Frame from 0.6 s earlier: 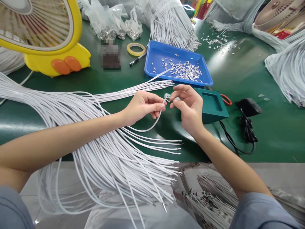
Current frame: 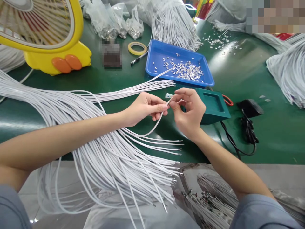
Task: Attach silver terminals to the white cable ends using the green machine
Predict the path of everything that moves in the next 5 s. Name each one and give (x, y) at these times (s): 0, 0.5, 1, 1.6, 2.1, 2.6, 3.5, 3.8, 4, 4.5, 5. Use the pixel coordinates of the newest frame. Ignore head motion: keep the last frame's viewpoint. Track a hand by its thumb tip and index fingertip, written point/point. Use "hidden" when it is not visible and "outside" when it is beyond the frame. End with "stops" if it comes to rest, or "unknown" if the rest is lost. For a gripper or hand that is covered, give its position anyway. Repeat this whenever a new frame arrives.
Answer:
white cable: (155, 126) (155, 124) (154, 125) (154, 125) (156, 124) (155, 124) (147, 125) (149, 124) (149, 125) (152, 126) (150, 125)
left hand: (174, 107)/(170, 112) (171, 103)/(168, 105) (173, 115)/(166, 111) (172, 117)/(163, 113) (174, 110)/(168, 110) (173, 106)/(167, 109) (159, 102)/(162, 106) (163, 98)/(163, 101) (164, 100)/(164, 105) (164, 108)/(164, 110) (165, 100)/(162, 103)
right hand: (170, 100)/(173, 93) (176, 99)/(178, 92) (177, 96)/(177, 87) (167, 102)/(174, 91) (175, 98)/(178, 93) (177, 96)/(173, 90) (165, 107)/(165, 99) (171, 99)/(170, 86) (168, 99)/(163, 94) (166, 99)/(168, 107) (169, 98)/(167, 92)

